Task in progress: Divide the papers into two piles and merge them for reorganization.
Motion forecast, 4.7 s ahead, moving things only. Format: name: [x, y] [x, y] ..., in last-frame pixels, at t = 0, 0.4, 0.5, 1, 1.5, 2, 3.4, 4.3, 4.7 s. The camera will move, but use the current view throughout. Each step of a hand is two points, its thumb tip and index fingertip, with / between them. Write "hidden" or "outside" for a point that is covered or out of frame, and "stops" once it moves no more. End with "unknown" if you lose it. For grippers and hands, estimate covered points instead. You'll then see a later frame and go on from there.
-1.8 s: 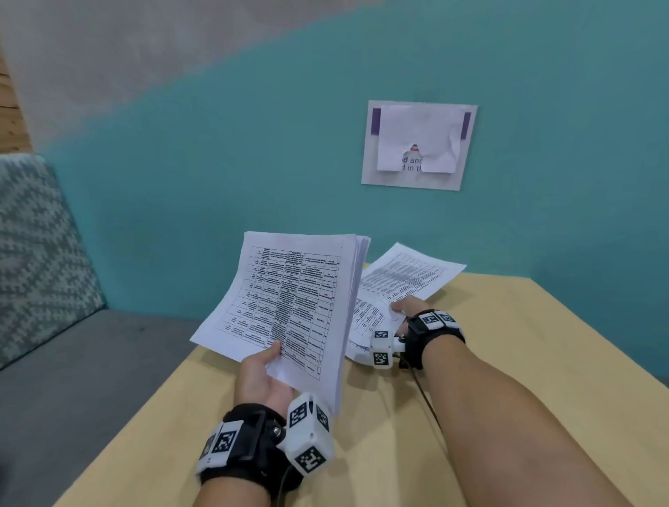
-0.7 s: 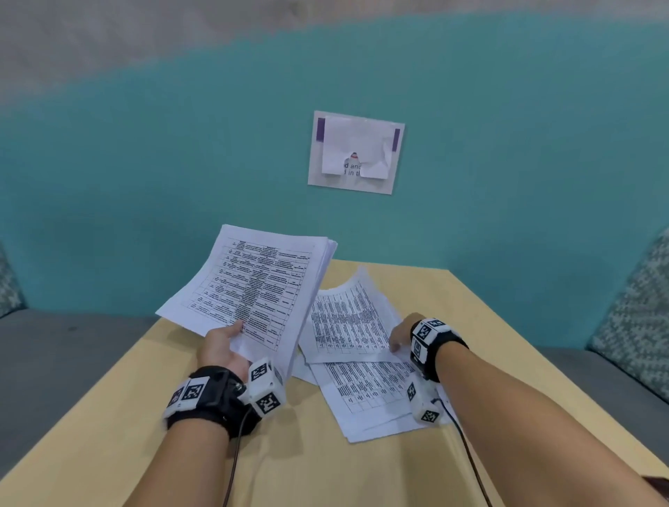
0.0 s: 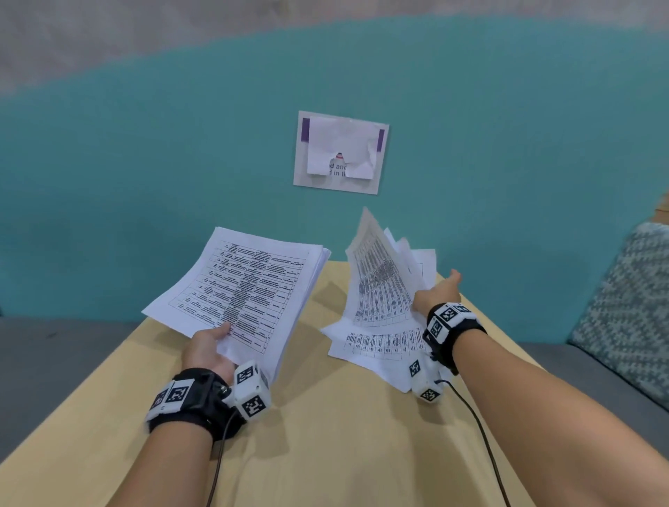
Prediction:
neat stack of printed papers: [245, 296] [258, 302] [264, 308] [299, 336] [259, 319] hidden hidden hidden hidden
sheaf of printed papers: [383, 303] [406, 261] [413, 235] [400, 241] [334, 355] [314, 348] [346, 237] [339, 270] [297, 228]
left hand: [236, 328]/[244, 327] [240, 334]/[231, 323] [240, 335]/[230, 321] [261, 343]/[256, 322] [265, 337]/[268, 328] [262, 357]/[269, 327] [289, 285]/[292, 252] [292, 284]/[285, 254] [267, 257]/[240, 245]
right hand: [422, 300]/[444, 277] [446, 253]/[446, 249] [452, 238]/[455, 238] [428, 255]/[430, 259] [376, 342]/[379, 342] [361, 348]/[360, 345] [377, 282]/[380, 270] [377, 289]/[382, 271] [381, 281]/[386, 268]

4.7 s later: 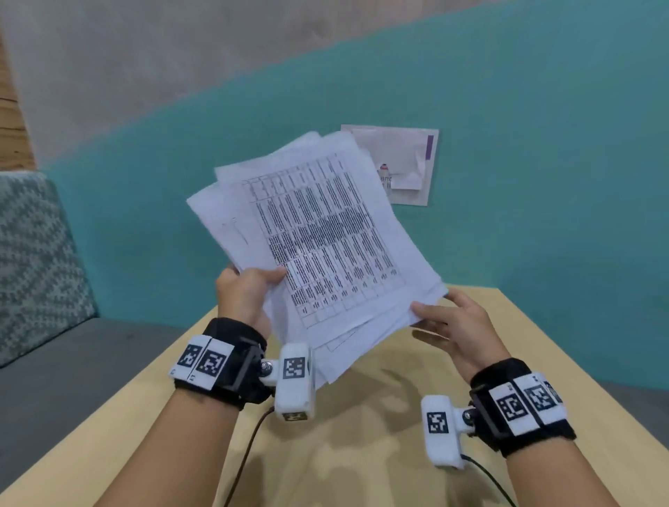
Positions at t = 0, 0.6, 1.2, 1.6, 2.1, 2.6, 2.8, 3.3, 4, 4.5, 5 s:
sheaf of printed papers: [319, 246] [361, 240] [393, 278] [383, 324] [403, 298] [368, 237] [341, 224] [385, 296] [379, 298] [375, 291] [371, 307]
left hand: [286, 276]/[263, 263] [317, 263]/[315, 258] [299, 281]/[296, 270] [310, 314]/[310, 291] [315, 288]/[282, 270] [330, 261]/[318, 253] [307, 256]/[293, 239] [332, 288]/[335, 269] [329, 284]/[327, 258] [331, 261]/[316, 243] [326, 276]/[324, 257]
right hand: [412, 307]/[420, 291] [401, 289]/[401, 280] [455, 301]/[459, 283] [443, 315]/[450, 300] [457, 306]/[465, 295] [422, 276]/[420, 272] [422, 270]/[428, 265] [434, 291]/[435, 277] [429, 298]/[432, 277] [425, 286]/[431, 264] [411, 320]/[411, 295]

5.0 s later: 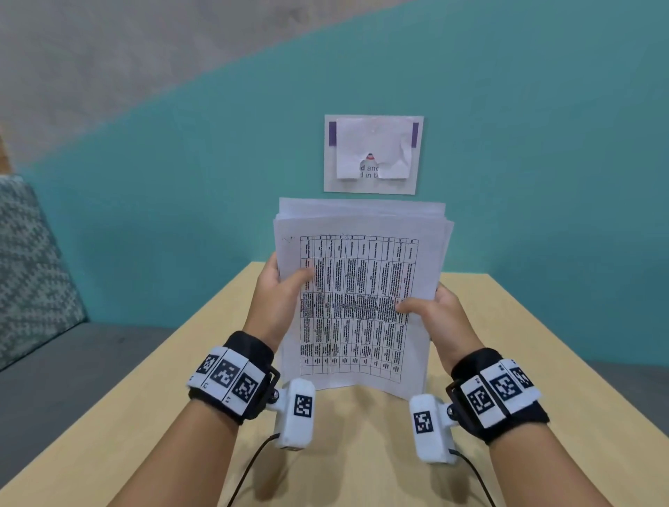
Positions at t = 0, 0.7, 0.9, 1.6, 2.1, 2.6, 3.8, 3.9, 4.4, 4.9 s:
sheaf of printed papers: [358, 298] [321, 267] [323, 245] [380, 301] [370, 321] [370, 323] [404, 256] [409, 239] [331, 236] [371, 287]
left hand: [310, 269]/[308, 250] [277, 268]/[267, 247] [282, 259]/[260, 257] [307, 291]/[304, 267] [306, 296]/[307, 279] [299, 306]/[304, 285] [291, 255]/[244, 249] [312, 251]/[276, 257] [295, 254]/[286, 233] [320, 281]/[322, 257]
right hand: [398, 309]/[398, 284] [399, 307]/[401, 294] [397, 286]/[392, 270] [441, 288]/[443, 273] [436, 307]/[434, 289] [441, 313]/[438, 295] [447, 284]/[456, 270] [444, 280]/[451, 270] [398, 275]/[424, 274] [409, 289]/[412, 271]

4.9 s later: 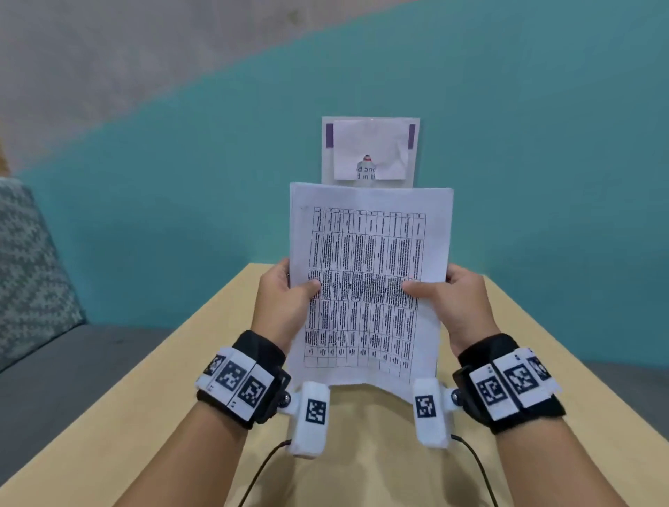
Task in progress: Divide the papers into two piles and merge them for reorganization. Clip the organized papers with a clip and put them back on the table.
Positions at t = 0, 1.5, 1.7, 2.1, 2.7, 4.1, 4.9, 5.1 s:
sheaf of printed papers: [366, 287] [362, 318] [358, 333] [360, 340] [330, 344] [300, 339] [284, 350] [285, 349]
black binder clip: hidden outside outside outside outside [241, 208] [235, 237] [243, 233]
left hand: [315, 282]/[317, 258] [312, 338]/[314, 309] [311, 359]/[310, 331] [306, 373]/[304, 340] outside [236, 213]/[182, 156] [222, 220]/[145, 139] [237, 216]/[201, 163]
right hand: [403, 289]/[407, 271] [416, 343]/[415, 322] [408, 365]/[408, 337] [402, 348]/[408, 337] [365, 350]/[373, 343] [351, 344]/[353, 335] [332, 352]/[355, 365] [337, 350]/[350, 361]

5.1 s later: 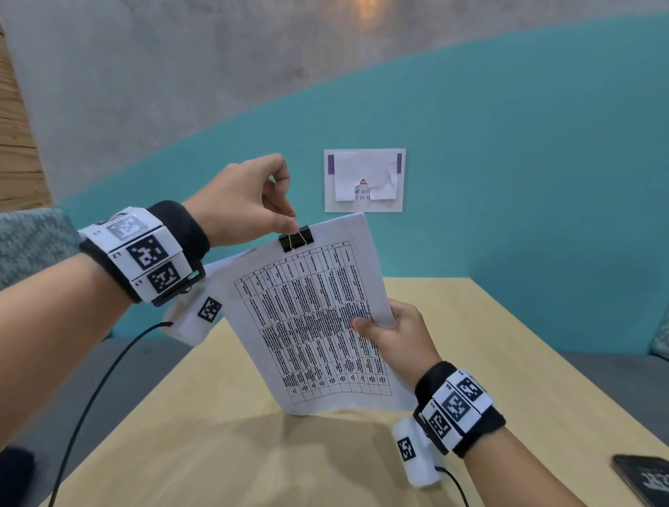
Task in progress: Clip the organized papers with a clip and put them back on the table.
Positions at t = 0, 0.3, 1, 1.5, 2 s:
sheaf of printed papers: [317, 319] [319, 319] [320, 319] [360, 312] [367, 400]
black binder clip: [296, 239] [306, 235] [297, 241] [373, 233] [363, 346]
left hand: [292, 229]/[276, 200] [309, 216]/[309, 205] [318, 289]/[302, 271] [312, 294]/[290, 278] [318, 392]/[311, 386]
right hand: [353, 317]/[361, 326] [358, 316]/[360, 316] [348, 314]/[356, 318] [389, 318]/[393, 302] [417, 402]/[419, 394]

